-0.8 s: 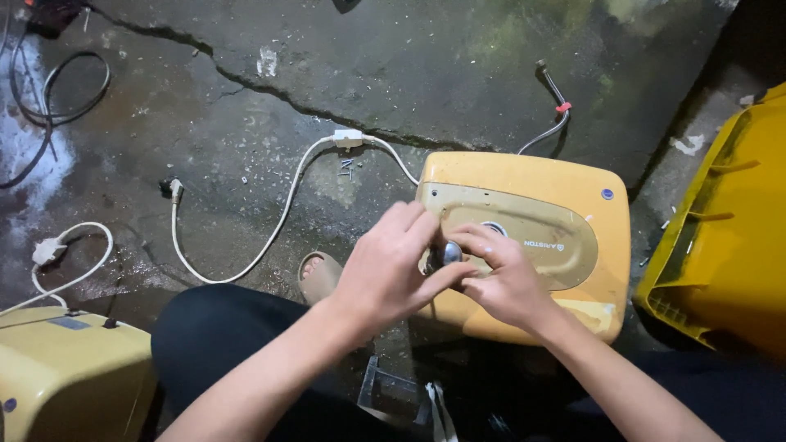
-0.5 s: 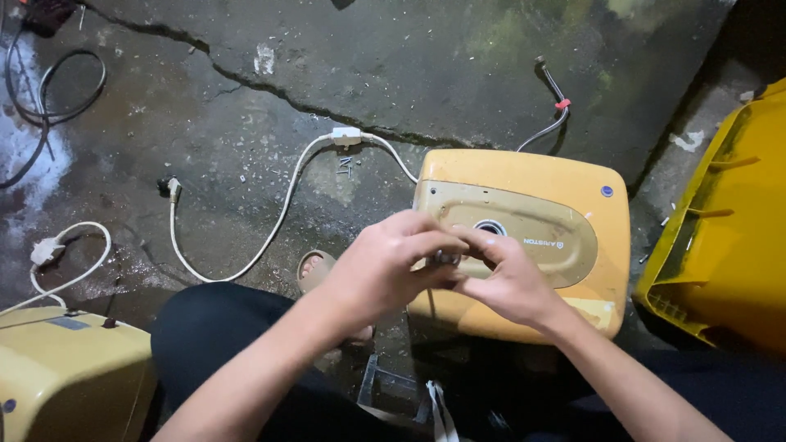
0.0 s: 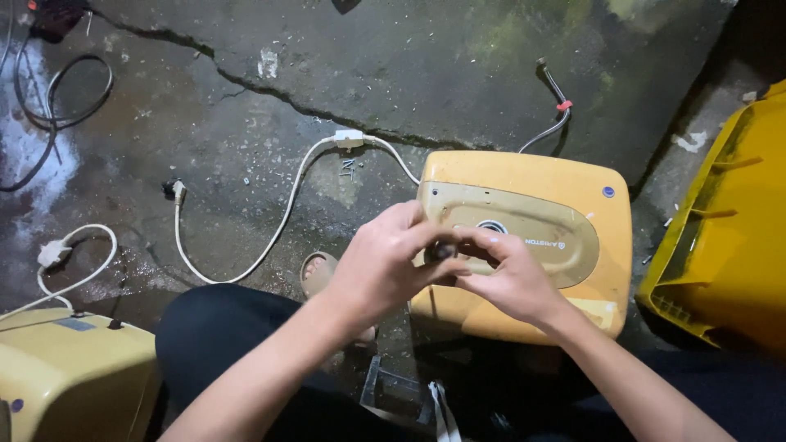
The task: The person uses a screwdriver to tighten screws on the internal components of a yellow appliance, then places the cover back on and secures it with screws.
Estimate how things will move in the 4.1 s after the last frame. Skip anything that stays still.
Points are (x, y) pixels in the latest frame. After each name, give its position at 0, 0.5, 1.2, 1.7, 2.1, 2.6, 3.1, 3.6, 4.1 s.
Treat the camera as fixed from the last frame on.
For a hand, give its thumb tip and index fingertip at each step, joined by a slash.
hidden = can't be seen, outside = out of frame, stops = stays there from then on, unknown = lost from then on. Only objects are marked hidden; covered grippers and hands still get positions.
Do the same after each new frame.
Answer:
metal-capped screwdriver: (443, 250) (460, 254) (448, 257) (453, 253) (448, 259) (452, 242) (454, 250) (454, 245) (453, 254)
left hand: (461, 263)/(452, 240) (483, 275)/(483, 238) (481, 283)/(475, 233) (461, 286)/(493, 240) (448, 279)/(482, 255) (480, 266)/(454, 225) (467, 275)/(499, 247) (471, 266)/(472, 232) (484, 280)/(472, 230)
right hand: (445, 281)/(443, 252) (455, 280)/(451, 277) (452, 280)/(447, 265) (449, 281)/(441, 261) (460, 282)/(443, 261) (449, 276)/(443, 262) (474, 281)/(441, 264) (461, 280)/(449, 266) (462, 281)/(439, 276)

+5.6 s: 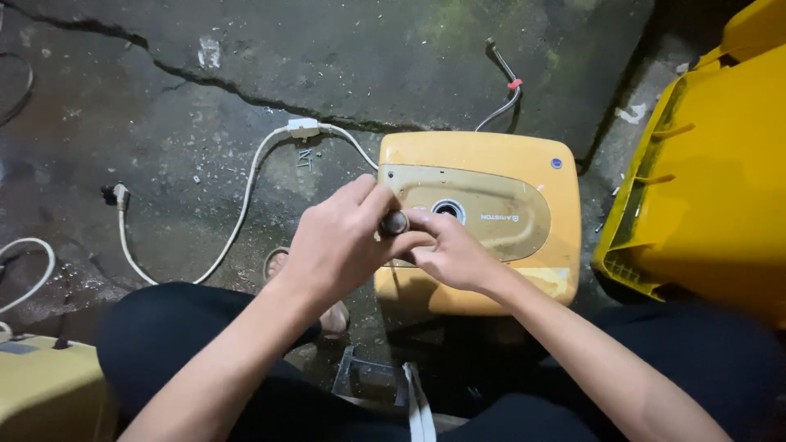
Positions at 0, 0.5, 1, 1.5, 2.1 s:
left hand: (411, 222)/(393, 208) (420, 252)/(431, 203) (410, 252)/(418, 233) (424, 247)/(404, 207) (397, 256)/(434, 230)

